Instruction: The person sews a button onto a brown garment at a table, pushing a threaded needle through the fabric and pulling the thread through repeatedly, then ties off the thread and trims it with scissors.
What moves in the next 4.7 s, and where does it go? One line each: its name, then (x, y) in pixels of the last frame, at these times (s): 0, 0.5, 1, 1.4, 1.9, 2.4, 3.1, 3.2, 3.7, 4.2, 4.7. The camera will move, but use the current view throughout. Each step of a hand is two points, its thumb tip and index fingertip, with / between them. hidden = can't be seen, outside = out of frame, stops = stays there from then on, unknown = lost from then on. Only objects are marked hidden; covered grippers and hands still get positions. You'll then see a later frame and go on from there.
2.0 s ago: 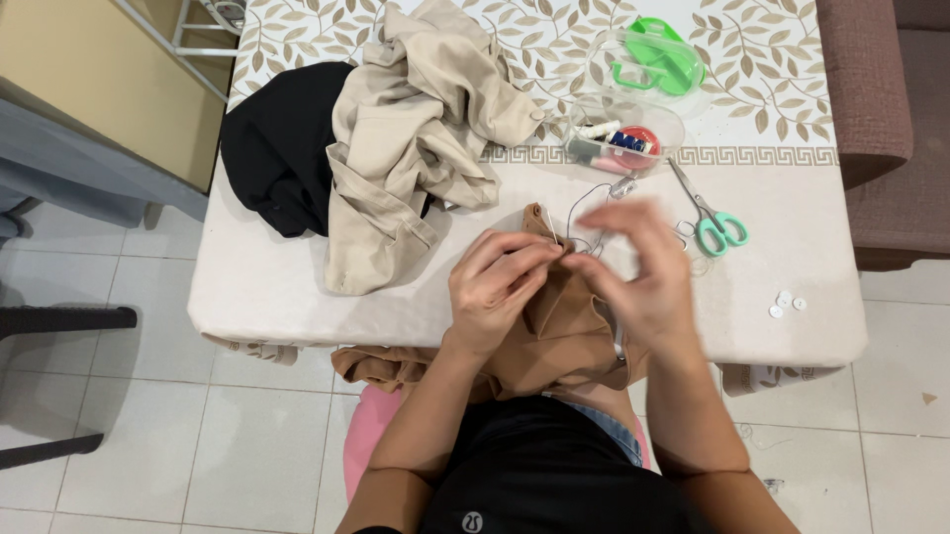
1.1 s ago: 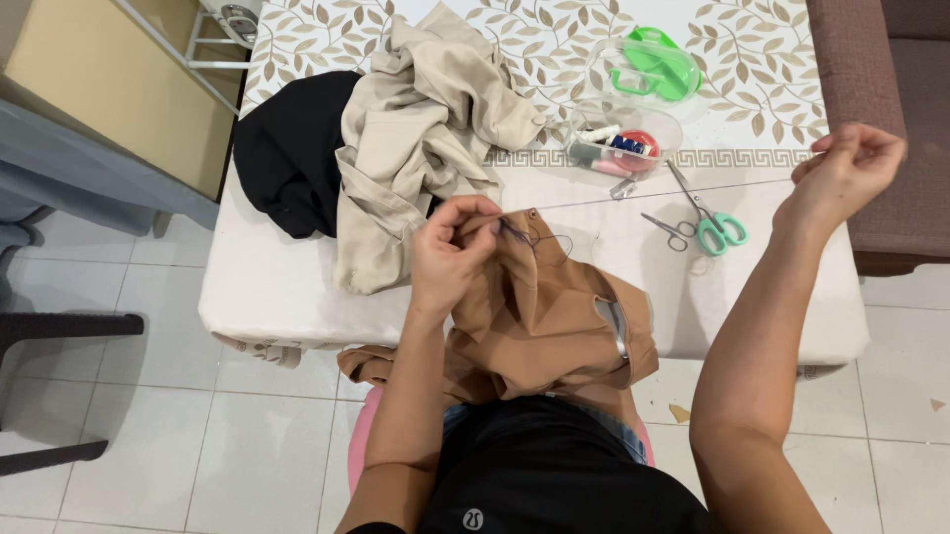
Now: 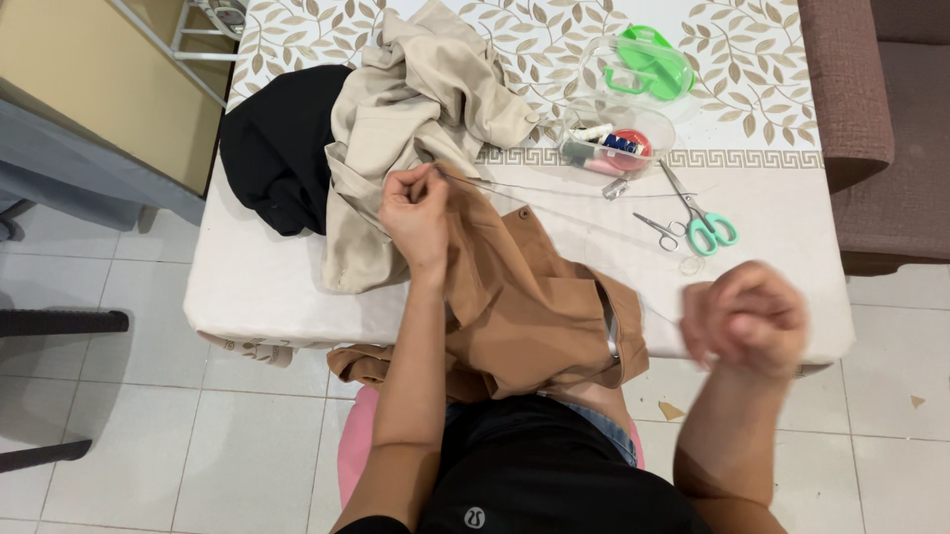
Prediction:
brown buttoned garment: (520, 304) (513, 295) (525, 305) (537, 319) (534, 314) (542, 320) (512, 302) (516, 303) (532, 307) (538, 307) (540, 306)
sewing needle with dark thread: (572, 215) (527, 239) (583, 215) (570, 228) (565, 210) (546, 236) (563, 173) (571, 172) (705, 168) (688, 179) (672, 172)
left hand: (435, 173)/(429, 171) (393, 166)/(386, 164) (448, 184)/(455, 175) (501, 219)/(512, 209) (483, 209)/(490, 197) (522, 227)/(535, 221) (404, 187)/(401, 181) (418, 187)/(416, 180) (473, 200)/(470, 190) (484, 200)/(477, 190) (507, 207)/(506, 201)
right hand: (744, 320)/(723, 302) (681, 301)/(653, 296) (690, 193)/(686, 175) (575, 199)/(568, 195) (733, 139)/(726, 120) (558, 224)/(553, 225) (749, 150)/(762, 146) (702, 160)/(698, 155) (772, 164)/(777, 166) (689, 182)/(694, 176) (681, 173)/(687, 172)

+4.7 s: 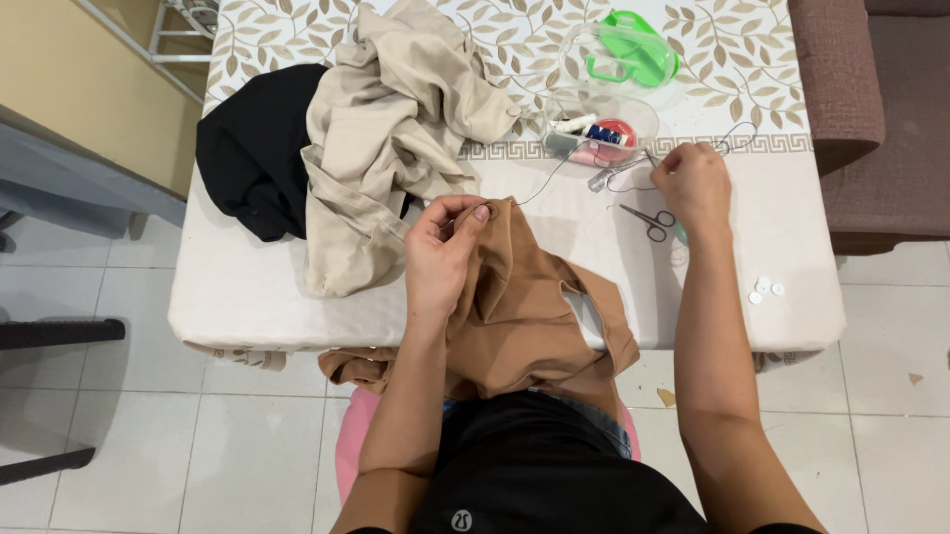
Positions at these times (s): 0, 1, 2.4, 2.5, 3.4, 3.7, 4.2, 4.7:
brown buttoned garment: (520, 309) (501, 300) (540, 334) (539, 336) (537, 328) (537, 328) (528, 325) (528, 322)
sewing needle with dark thread: (650, 166) (651, 179) (589, 247) (603, 232) (554, 248) (543, 251) (537, 205) (543, 187)
left hand: (482, 210)/(481, 205) (374, 211)/(373, 206) (586, 257)/(600, 244) (557, 258)/(567, 257) (545, 260)/(546, 239) (546, 271)/(536, 255) (522, 233)/(521, 211) (529, 263)/(526, 240)
right hand: (659, 166)/(665, 165) (663, 199)/(668, 183) (606, 243)/(598, 232) (636, 222)/(628, 214) (562, 251)/(544, 255) (552, 252)/(550, 263) (550, 202)/(546, 206) (555, 202)/(549, 199)

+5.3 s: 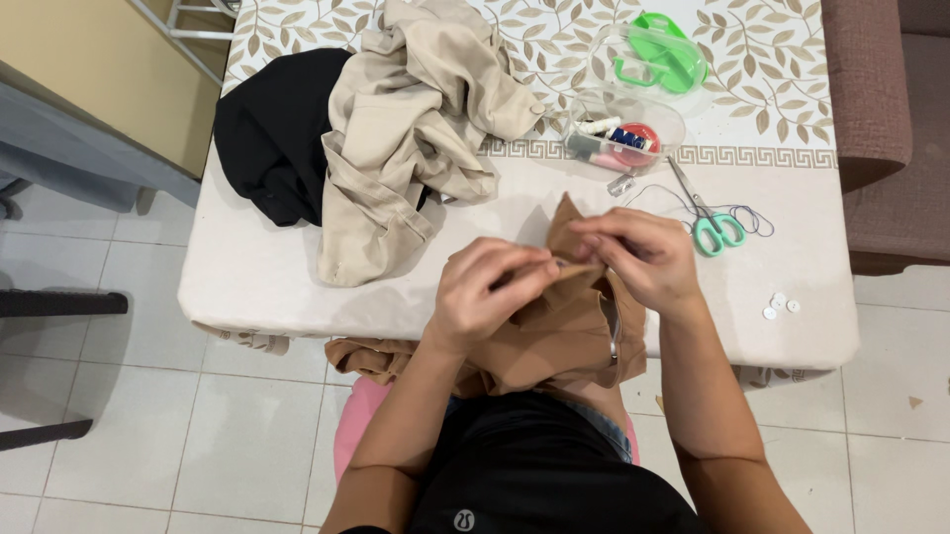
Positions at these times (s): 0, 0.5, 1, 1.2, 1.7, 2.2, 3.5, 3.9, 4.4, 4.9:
brown buttoned garment: (552, 323) (555, 327) (556, 331) (556, 327) (554, 330) (554, 329) (548, 322) (552, 328) (556, 334) (523, 305)
sewing needle with dark thread: (572, 252) (573, 277) (576, 273) (565, 260) (569, 260) (575, 263) (593, 232) (568, 230) (588, 238) (656, 211)
left hand: (549, 277)/(554, 264) (557, 291)/(554, 292) (557, 289)/(555, 275) (544, 278)/(539, 259) (550, 270)/(549, 261) (553, 273)/(556, 262) (546, 222)/(550, 215) (561, 229)/(568, 225) (584, 238)/(588, 231) (438, 177)/(443, 174)
right hand: (592, 239)/(578, 227) (596, 267)/(594, 256) (602, 262)/(592, 255) (590, 261)/(577, 250) (596, 257)/(577, 251) (615, 265)/(584, 257) (621, 202)/(624, 188) (579, 234)/(579, 236) (606, 232)/(603, 248) (851, 169)/(846, 180)

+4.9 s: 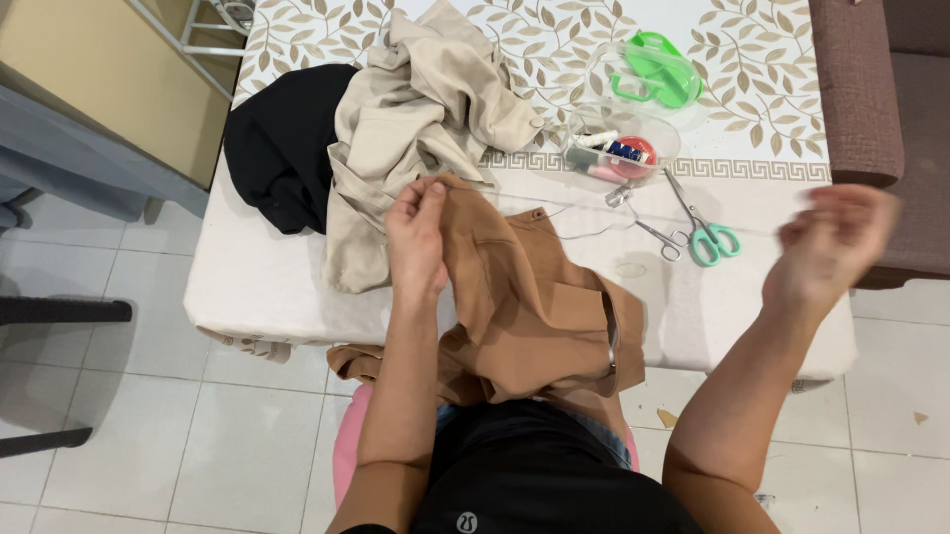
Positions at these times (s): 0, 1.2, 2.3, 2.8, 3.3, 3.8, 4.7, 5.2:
brown buttoned garment: (522, 309) (537, 316) (545, 321) (540, 316) (544, 321) (545, 323) (547, 328) (552, 329)
sewing needle with dark thread: (653, 218) (614, 209) (551, 209) (610, 192) (592, 225) (551, 227) (560, 232) (579, 247)
left hand: (440, 184)/(446, 181) (489, 190)/(492, 188) (526, 210)/(528, 205) (495, 200)/(496, 197) (520, 218)/(517, 202) (533, 230)/(529, 213) (546, 242)/(546, 224) (551, 264)/(565, 246)
right hand: (840, 177)/(837, 188) (674, 190)/(691, 178) (553, 220)/(562, 210) (662, 189)/(672, 200) (629, 221)/(614, 197) (556, 235)/(560, 219) (561, 243)/(570, 239) (588, 240)/(580, 224)

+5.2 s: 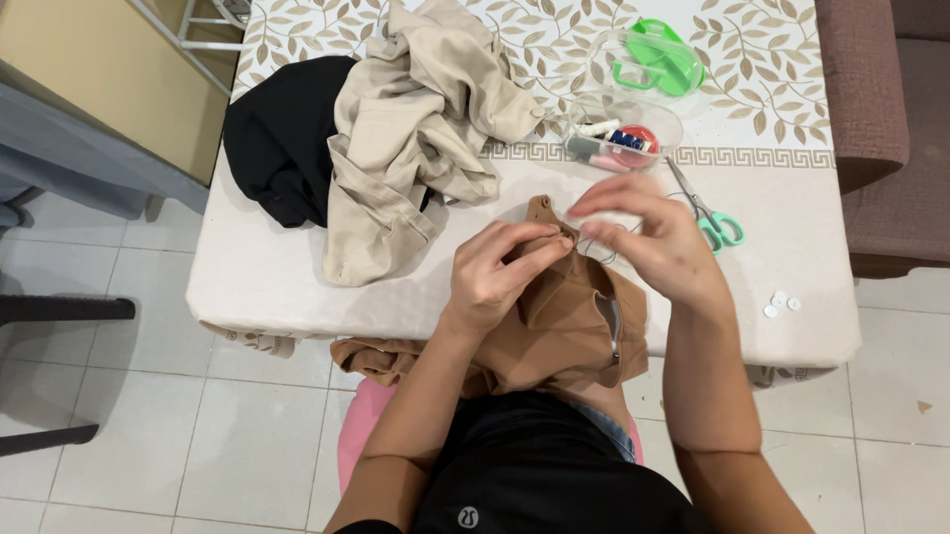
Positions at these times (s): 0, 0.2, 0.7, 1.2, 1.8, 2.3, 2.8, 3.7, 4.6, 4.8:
brown buttoned garment: (552, 323) (553, 326) (547, 325) (542, 320) (537, 320) (500, 295) (534, 327) stops
sewing needle with dark thread: (579, 242) (566, 239) (635, 205) (598, 237) (564, 229) (558, 205) (586, 228) (568, 249) (551, 240) (590, 207)
left hand: (551, 259)/(565, 241) (551, 259)/(563, 244) (539, 247)/(542, 232) (523, 220)/(524, 209) (500, 196)/(496, 188) (392, 168)/(386, 164) (509, 245)/(527, 243) (542, 254)/(557, 251) (517, 242)/(532, 238) (522, 242)/(533, 239)
right hand: (588, 234)/(581, 219) (572, 241)/(570, 235) (747, 118)/(741, 138) (720, 128)/(752, 102) (586, 258)/(584, 264) (782, 290)/(749, 304) (607, 232)/(609, 216) (574, 261)/(573, 245) (559, 252)/(556, 238) (613, 187)/(608, 191)

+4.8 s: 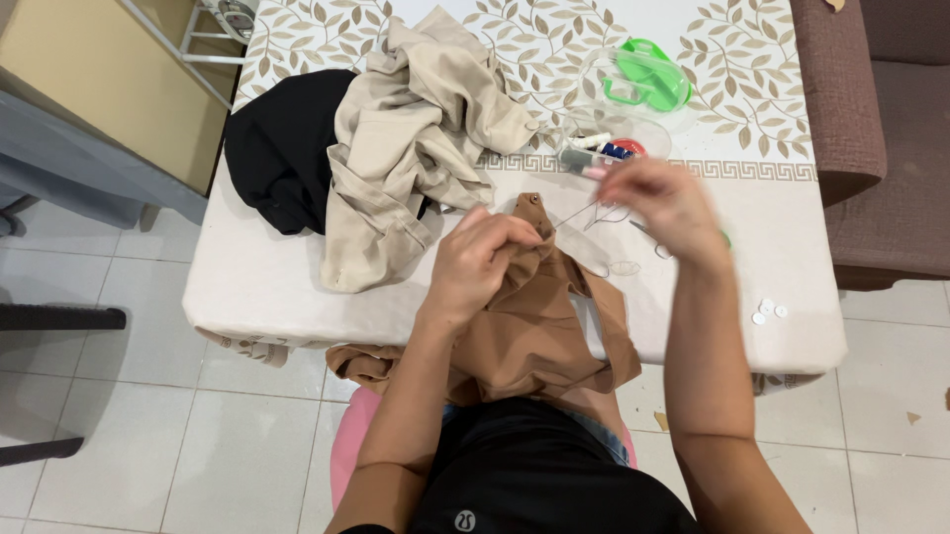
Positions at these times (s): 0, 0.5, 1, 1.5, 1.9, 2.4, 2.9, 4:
brown buttoned garment: (534, 326) (531, 327) (509, 305) (510, 304) (514, 301) (522, 303) stops
sewing needle with dark thread: (585, 211) (595, 206) (652, 192) (649, 183) (610, 213) (625, 225) (593, 247) (546, 267)
left hand: (519, 244)/(530, 241) (509, 241)/(523, 235) (443, 212)/(454, 201) (450, 194)/(443, 192) (459, 199)/(455, 197) (479, 197)/(471, 168) (565, 251)/(563, 243) (540, 279)/(538, 269)
right hand: (607, 191)/(601, 195) (601, 192)/(585, 189) (773, 131)/(786, 126) (752, 112)/(765, 99) (604, 219)/(609, 210) (634, 211)/(633, 208) (618, 253)/(615, 243) (554, 273)/(553, 270)

